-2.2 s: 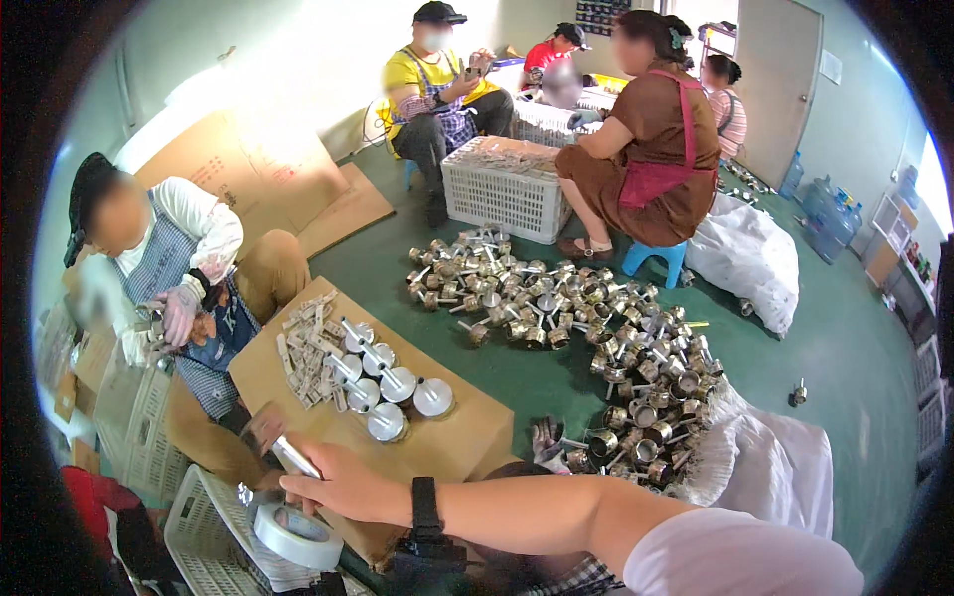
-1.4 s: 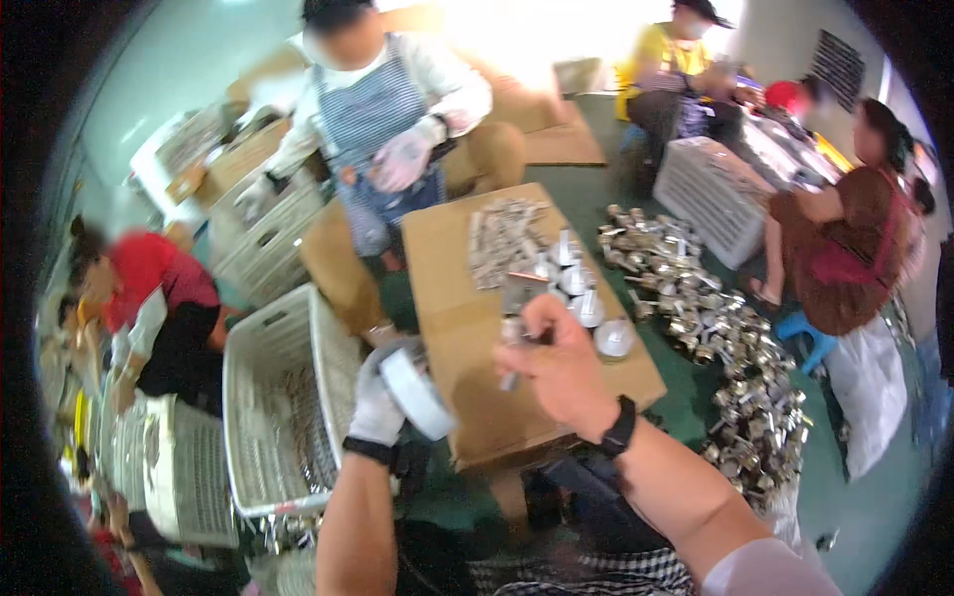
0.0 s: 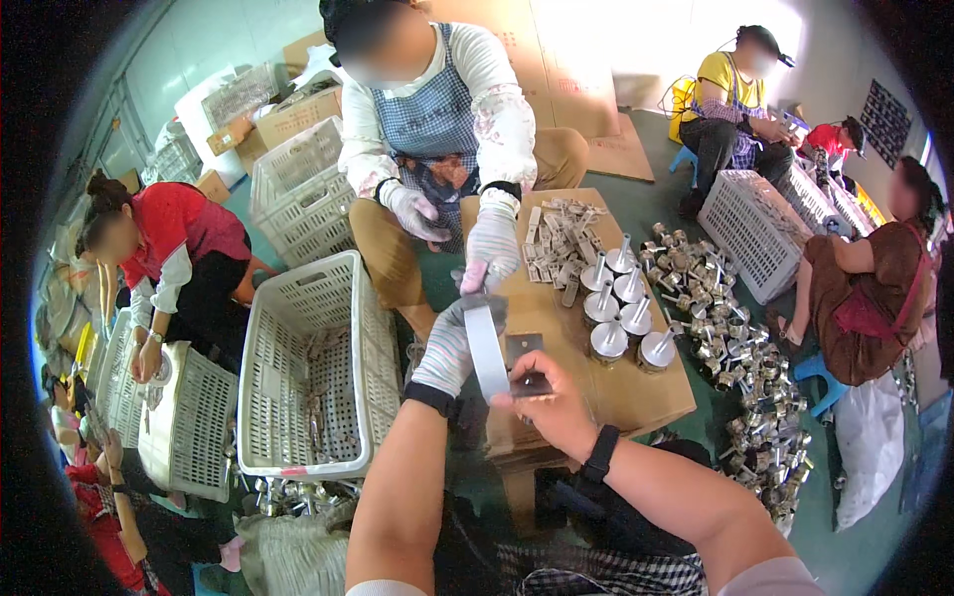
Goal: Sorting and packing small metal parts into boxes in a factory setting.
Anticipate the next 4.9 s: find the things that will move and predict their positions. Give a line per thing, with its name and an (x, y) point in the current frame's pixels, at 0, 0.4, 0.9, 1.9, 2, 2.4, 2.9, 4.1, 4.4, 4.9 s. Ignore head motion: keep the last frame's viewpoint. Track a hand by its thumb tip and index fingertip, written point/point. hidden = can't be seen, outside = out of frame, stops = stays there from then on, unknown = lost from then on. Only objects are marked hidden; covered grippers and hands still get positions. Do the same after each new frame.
roll of clear tape: (486, 352) (479, 393) (502, 492) (516, 497) (516, 496) (520, 494) (519, 494) stops
serrated metal tape cutter: (526, 370) (518, 434) (541, 527) (554, 514) (554, 511) (555, 507) (551, 506) (544, 510) stops
left hand: (487, 315)/(492, 300) (496, 365)/(504, 354) (497, 450)/(505, 452) (521, 477)/(523, 458) (524, 479)/(523, 458) (527, 480)/(524, 453) (514, 460)/(523, 447) (513, 461)/(528, 461) stops
right hand: (500, 403)/(520, 383) (504, 465)/(516, 450) (519, 550)/(535, 540) (532, 549)/(552, 533) (531, 546)/(551, 531) (534, 539)/(550, 528) (530, 537)/(547, 523) (524, 539)/(540, 525) stops

